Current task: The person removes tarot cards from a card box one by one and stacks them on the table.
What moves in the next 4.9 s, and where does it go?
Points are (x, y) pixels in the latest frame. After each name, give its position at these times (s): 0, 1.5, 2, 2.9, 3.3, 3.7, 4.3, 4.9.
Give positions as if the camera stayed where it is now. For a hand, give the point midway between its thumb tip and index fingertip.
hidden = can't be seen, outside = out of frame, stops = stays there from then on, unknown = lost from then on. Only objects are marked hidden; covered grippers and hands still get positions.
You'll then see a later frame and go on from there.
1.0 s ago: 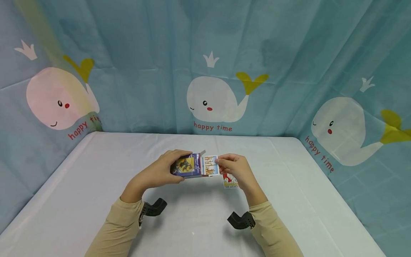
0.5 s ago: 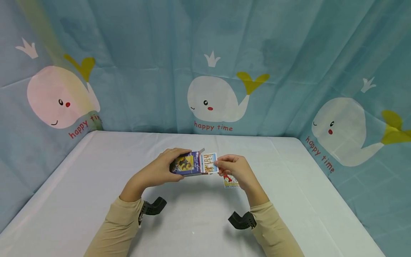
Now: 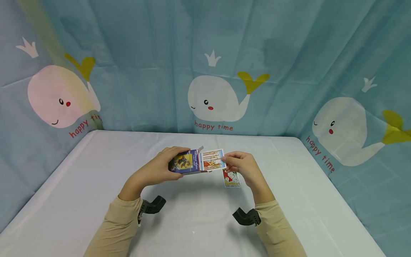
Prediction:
tarot card with orange wands: (213, 160) (213, 155) (223, 149) (236, 147) (236, 148) (234, 159) (232, 163) (234, 167)
right hand: (219, 159) (224, 159) (236, 153) (247, 148) (246, 150) (245, 153) (239, 152) (236, 155)

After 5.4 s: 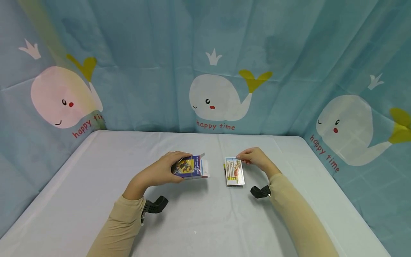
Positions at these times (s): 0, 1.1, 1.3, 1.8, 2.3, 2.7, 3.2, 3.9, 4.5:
tarot card with orange wands: (234, 171) (233, 173) (234, 173) (233, 174) (232, 174) (227, 173) (226, 173) (227, 173) (233, 175)
right hand: (234, 158) (231, 162) (231, 162) (231, 163) (231, 163) (231, 163) (230, 162) (229, 168) (231, 168)

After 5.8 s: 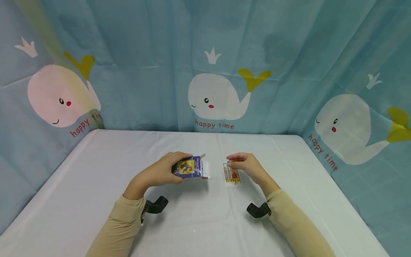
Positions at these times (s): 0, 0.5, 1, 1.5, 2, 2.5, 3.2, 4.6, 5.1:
right hand: (224, 162) (213, 165) (207, 166) (203, 166) (202, 166) (202, 166) (203, 167) (210, 166) (213, 165)

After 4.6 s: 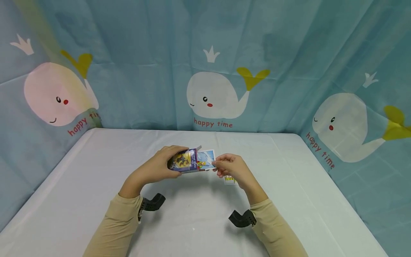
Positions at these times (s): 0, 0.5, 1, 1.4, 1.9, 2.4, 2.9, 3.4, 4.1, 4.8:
tarot card with blue sky and colorful figures: (205, 160) (207, 158) (209, 154) (214, 151) (221, 149) (228, 148) (231, 153) (232, 159) (233, 163) (232, 167)
right hand: (209, 164) (212, 164) (220, 158) (227, 153) (235, 148) (241, 146) (240, 145) (239, 147) (235, 149) (232, 155)

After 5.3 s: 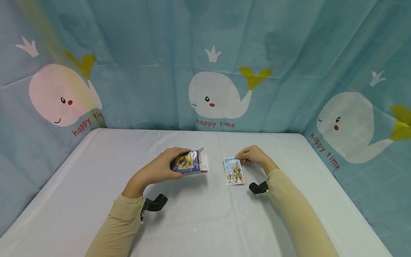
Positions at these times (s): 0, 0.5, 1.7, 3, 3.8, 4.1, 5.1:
tarot card with blue sky and colorful figures: (234, 171) (233, 171) (232, 172) (230, 178) stops
right hand: (233, 158) (232, 160) (232, 162) (231, 155) (218, 160) (213, 162) (205, 165)

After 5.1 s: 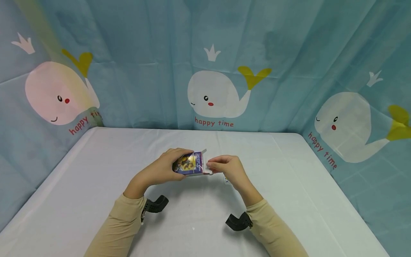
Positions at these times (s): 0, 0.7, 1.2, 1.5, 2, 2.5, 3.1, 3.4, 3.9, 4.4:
purple tarot card box: (189, 163) (190, 164) (191, 164) (192, 164) (191, 163) (189, 161) (186, 159) stops
right hand: (204, 164) (201, 166) (201, 167) (201, 168) (202, 167) (208, 164) (209, 163) (211, 163) (216, 162) (218, 161)

